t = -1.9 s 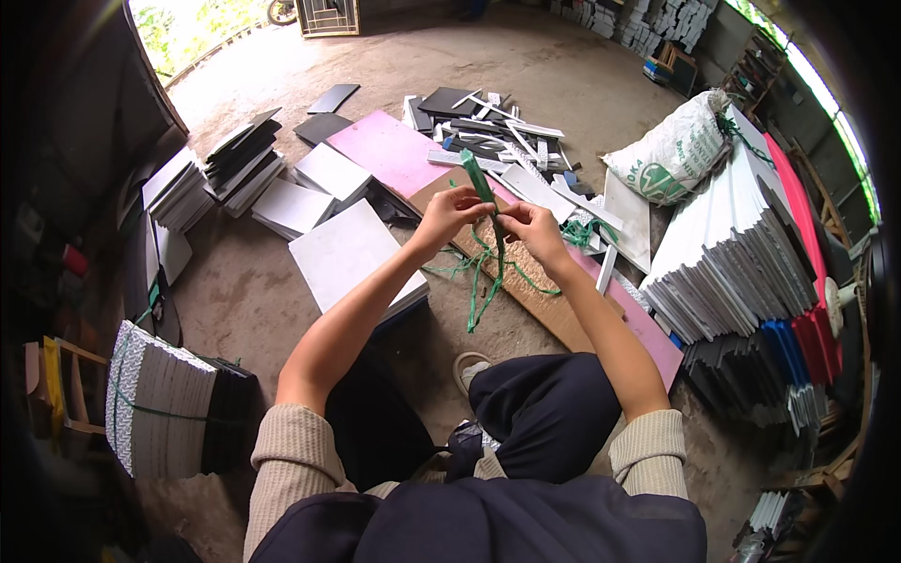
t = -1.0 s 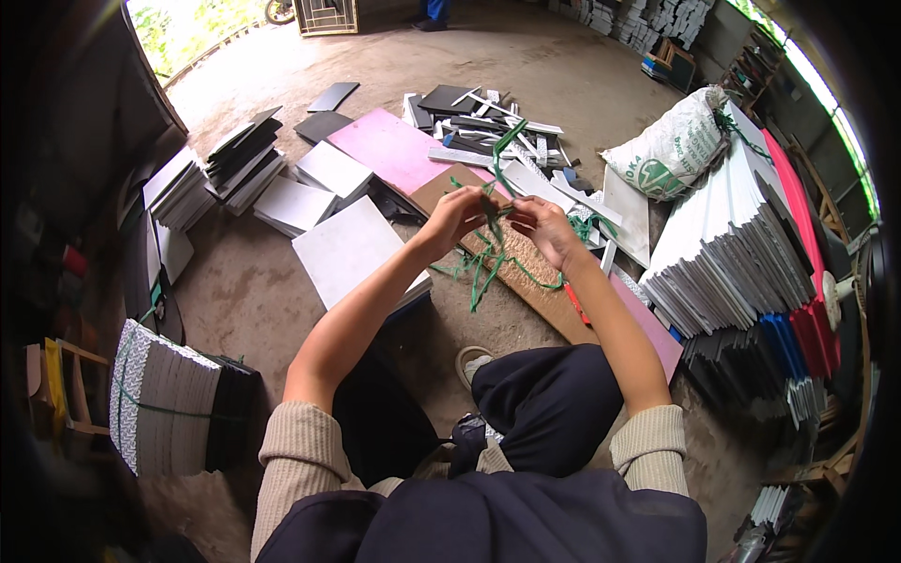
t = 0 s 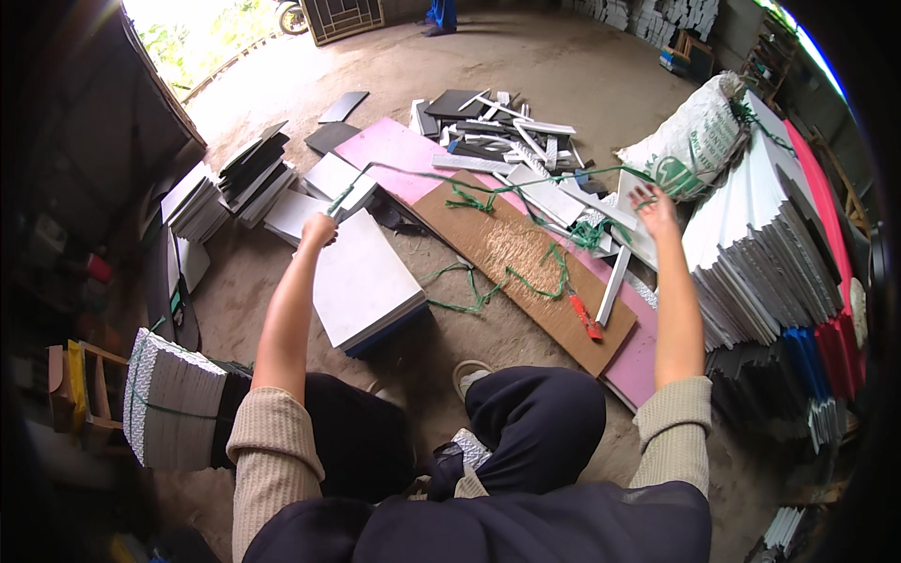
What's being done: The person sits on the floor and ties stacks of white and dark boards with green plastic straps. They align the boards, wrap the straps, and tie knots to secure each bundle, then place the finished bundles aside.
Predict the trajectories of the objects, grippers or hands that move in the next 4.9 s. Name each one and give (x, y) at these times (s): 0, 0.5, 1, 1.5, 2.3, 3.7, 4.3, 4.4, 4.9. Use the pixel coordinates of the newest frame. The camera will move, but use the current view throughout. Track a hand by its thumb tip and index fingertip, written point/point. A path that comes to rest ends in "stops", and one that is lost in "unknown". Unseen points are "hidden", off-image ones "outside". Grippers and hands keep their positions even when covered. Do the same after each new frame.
green plastic strap: (500, 187) (505, 234) (504, 244) (645, 267) (579, 275) (579, 304) (525, 205) (510, 185) (476, 154)
green plastic strap: hidden (366, 252) (382, 258) (395, 229) (503, 185) (494, 202) (494, 202) (494, 202) hidden
green plastic strap: (498, 286) (498, 286) (498, 286) (498, 286) (498, 286) (540, 266) (477, 233) (463, 226) (417, 213)
left hand: (332, 221)/(334, 231) (417, 246)/(409, 232) (462, 258)/(457, 265) (408, 148)/(413, 150) (502, 208)/(487, 204) (541, 283)/(537, 277) (477, 237)/(470, 238) (463, 231)/(458, 230) (429, 214)/(424, 208)
right hand: (653, 188)/(645, 185) (605, 274)/(624, 259) (488, 252)/(497, 247) (651, 236)/(646, 241) (583, 262)/(579, 264) (601, 276)/(594, 278) (545, 165)/(532, 168) (534, 137)/(521, 143) (507, 82)/(498, 98)

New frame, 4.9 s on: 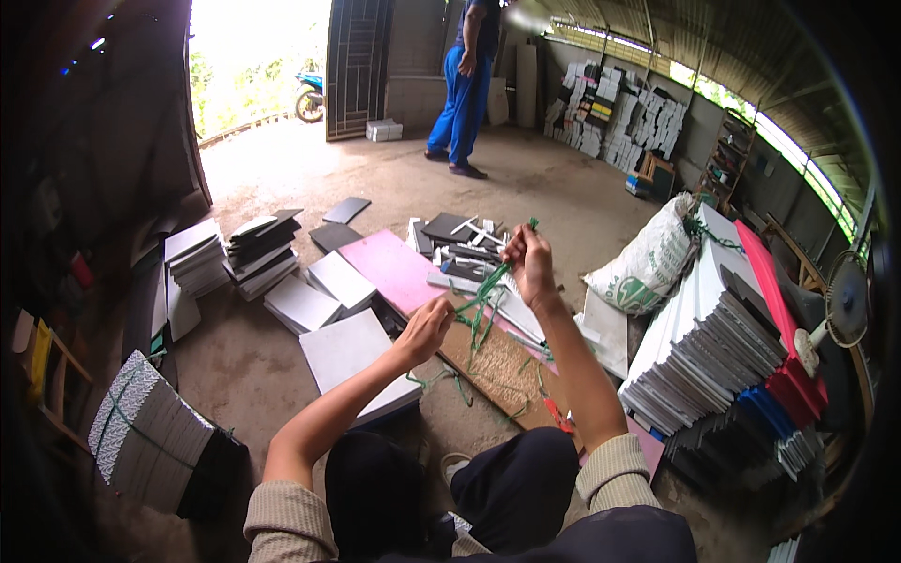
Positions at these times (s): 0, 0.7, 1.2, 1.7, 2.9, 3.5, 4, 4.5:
green plastic strap: (498, 274) (494, 284) (490, 303) (484, 307) (478, 292) (484, 298) (473, 289) (464, 287)
green plastic strap: (453, 312) (457, 366) (457, 369) stops
left hand: (452, 317)/(448, 312) (479, 288)/(477, 291) (484, 297)/(480, 299) (476, 307)/(475, 305) (475, 285)/(473, 281) (476, 309)/(486, 296) (469, 293)/(466, 287) (461, 292)/(461, 281)
right hand: (526, 223)/(519, 235) (521, 270)/(511, 267) (493, 306)/(494, 300) (492, 314)/(489, 308) (478, 301)/(480, 303) (488, 298)/(486, 304) (477, 300)/(474, 282) (472, 297)/(470, 284)

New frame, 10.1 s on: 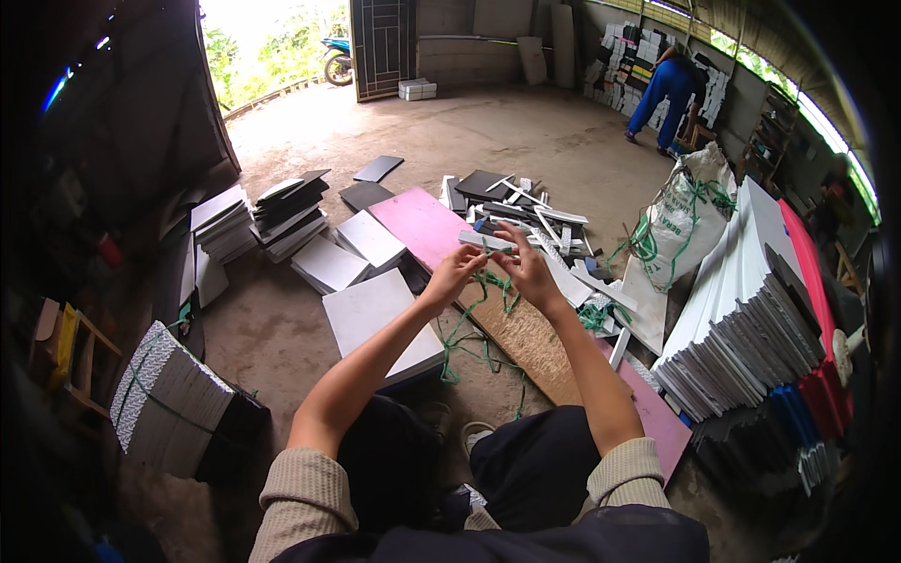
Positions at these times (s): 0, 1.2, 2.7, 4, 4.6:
green plastic strap: (490, 255) (464, 270) (477, 266) (328, 255) (385, 410)
left hand: (484, 254)/(487, 257) (456, 255)/(457, 250) (463, 253)/(464, 270) (213, 285)/(202, 294) (312, 429)/(306, 427)
right hand: (495, 252)/(498, 237) (464, 276)/(471, 285) (491, 273)/(488, 279) (450, 222)/(468, 233) (461, 375)/(476, 378)

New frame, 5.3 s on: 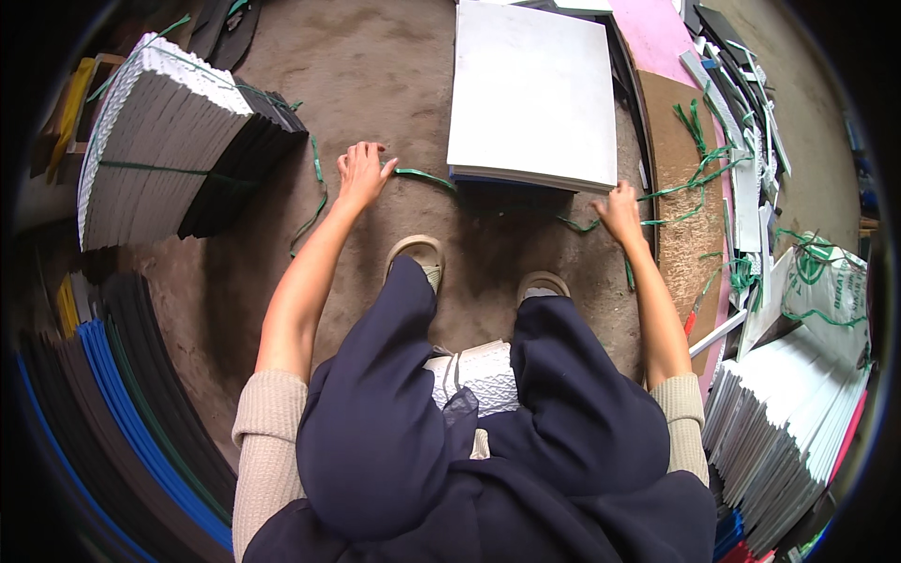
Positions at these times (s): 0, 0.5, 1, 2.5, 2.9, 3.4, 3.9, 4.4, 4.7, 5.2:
stack of white-topped boards: (532, 99) (531, 97) (532, 97) (467, 156) (471, 156) (461, 156) (461, 156) (474, 149) (532, 112) (538, 113)
green plastic strap: (429, 177) (429, 177) (429, 177) (429, 177) (617, 162) (560, 146) (384, 175) (351, 174) (615, 116) (365, 94)
left hand: (399, 160)/(383, 148) (437, 104)/(450, 115) (452, 101)/(475, 107) (376, 148)/(405, 154) (386, 154)/(400, 154) (379, 163)/(376, 144) (385, 168)/(374, 172) (420, 126)/(406, 149) (488, 75)/(450, 85) (496, 75)/(463, 68)
right hand: (597, 196)/(610, 188) (609, 118)/(587, 123) (603, 106)/(583, 107) (557, 198)/(555, 188) (565, 141)/(569, 143) (482, 148)/(516, 141) (485, 155)/(521, 151) (513, 107)/(531, 123) (565, 88)/(572, 103) (591, 97)/(600, 115)

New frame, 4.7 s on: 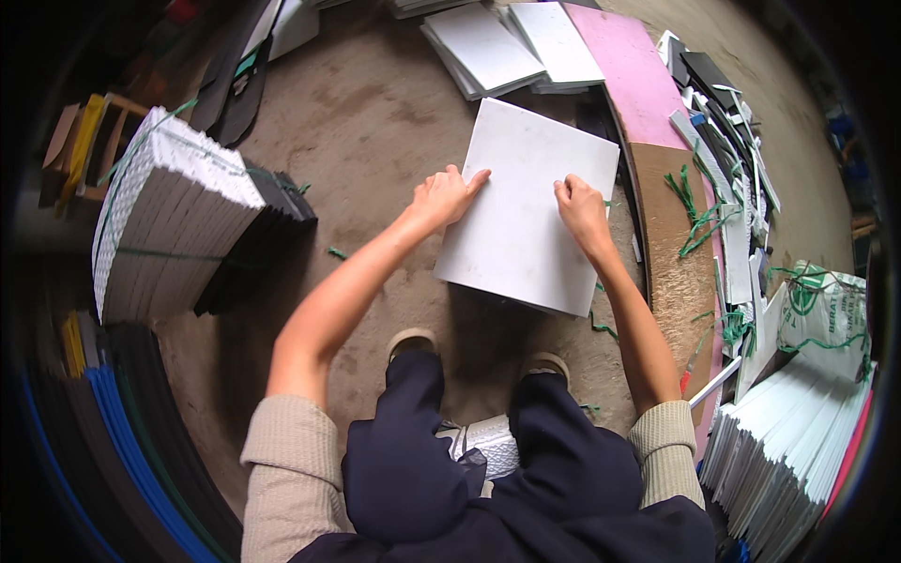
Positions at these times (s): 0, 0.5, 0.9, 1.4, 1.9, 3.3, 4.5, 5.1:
green plastic strap: (605, 205) (373, 196) (579, 202) (542, 204) (574, 204) (561, 202) (550, 192) (534, 169)
left hand: (486, 173)/(449, 180) (493, 173)/(462, 162) (514, 177)/(509, 188) (542, 195)/(536, 198) (539, 190)/(534, 193) (543, 200)/(525, 209) (540, 166)/(548, 183) (448, 155)/(429, 169)
right hand: (558, 183)/(565, 195) (582, 193)/(591, 207) (574, 209)/(557, 189) (531, 211)/(529, 188) (612, 205)/(612, 210) (587, 196)/(592, 191) (579, 201)/(573, 209) (627, 190)/(632, 194)

